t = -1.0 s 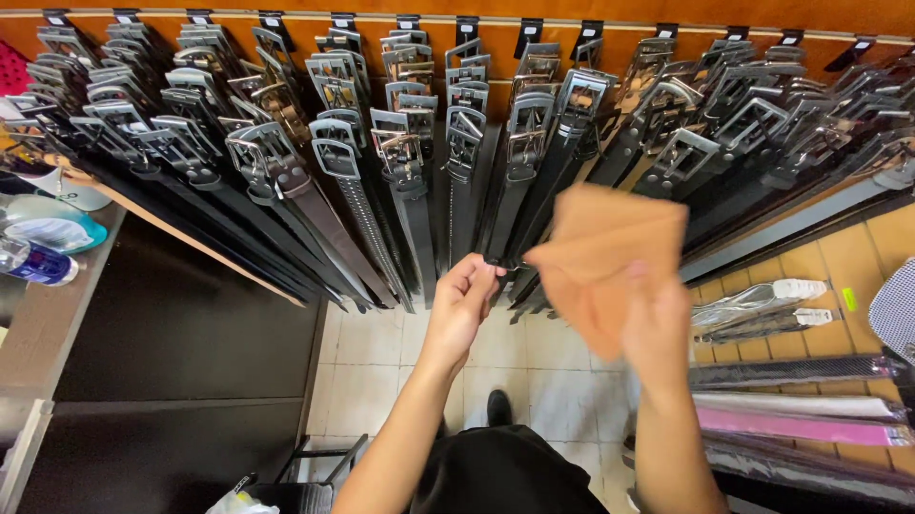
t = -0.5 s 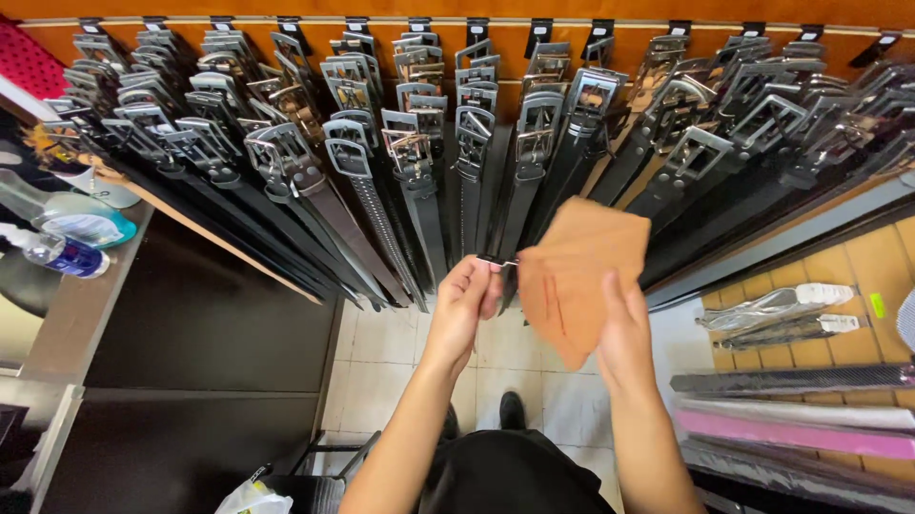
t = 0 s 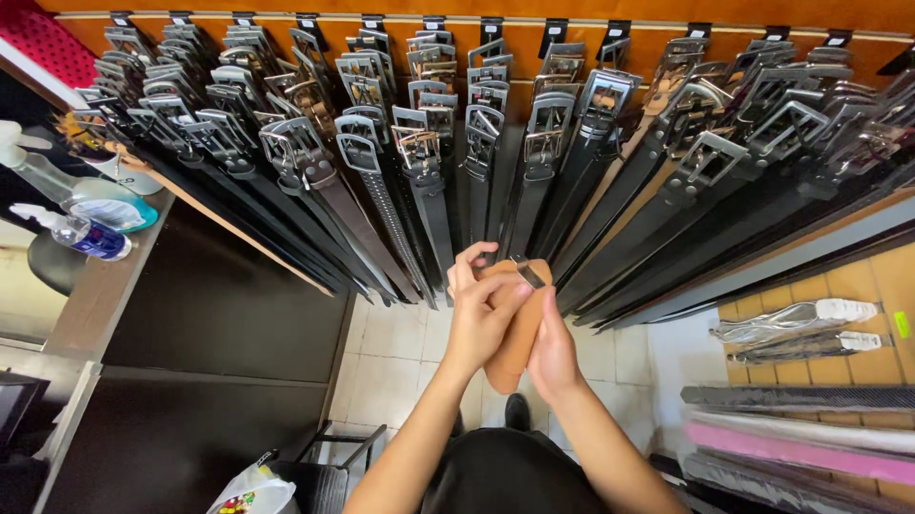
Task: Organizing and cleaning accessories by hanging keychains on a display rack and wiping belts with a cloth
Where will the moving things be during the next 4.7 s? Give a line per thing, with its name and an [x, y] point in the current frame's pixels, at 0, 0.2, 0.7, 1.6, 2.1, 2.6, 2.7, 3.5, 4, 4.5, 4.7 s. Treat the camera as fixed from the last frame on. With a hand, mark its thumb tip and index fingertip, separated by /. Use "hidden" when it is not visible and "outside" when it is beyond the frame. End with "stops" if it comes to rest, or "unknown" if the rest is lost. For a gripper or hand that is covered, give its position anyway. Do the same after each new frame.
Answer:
orange cleaning cloth: [515, 328] [517, 321] [527, 330] [746, 320] [767, 75] [774, 86] stops
metal display hook: [526, 273] [531, 267] [523, 286] [510, 269] [581, 268] [699, 212] [781, 97] outside outside outside outside
left hand: [529, 289]/[528, 281] [515, 291]/[501, 284] [498, 305]/[513, 281] [474, 277]/[479, 304] [538, 287]/[539, 322] [679, 179]/[621, 214] [745, 47]/[683, 101] outside outside outside outside
right hand: [551, 284]/[514, 267] [542, 280]/[517, 265] [519, 302]/[517, 301] [791, 310]/[771, 315] [769, 109]/[759, 107] [764, 240]/[735, 226] [834, 148]/[820, 128] outside outside outside outside

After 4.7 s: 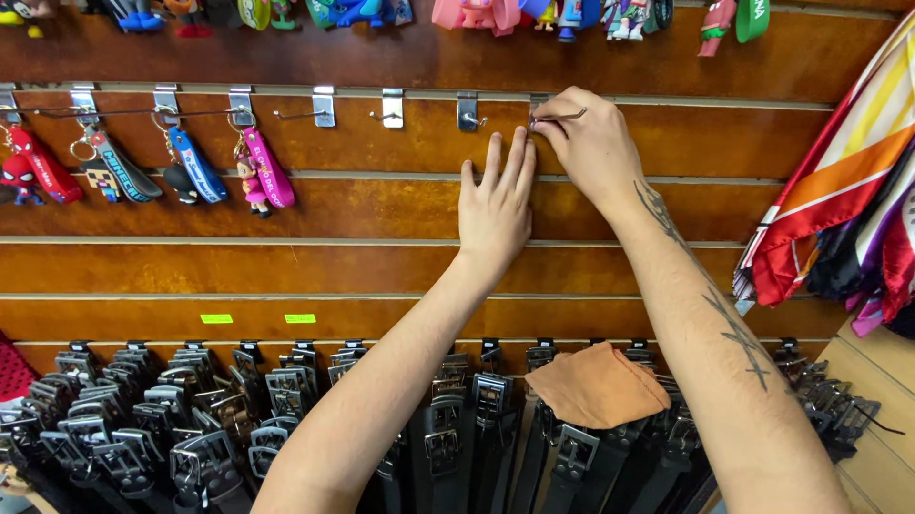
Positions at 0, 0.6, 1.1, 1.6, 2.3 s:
left hand: [521, 201]/[530, 142] [508, 245]/[504, 191] outside outside outside
right hand: [537, 122]/[535, 116] [538, 164]/[555, 130] outside outside outside

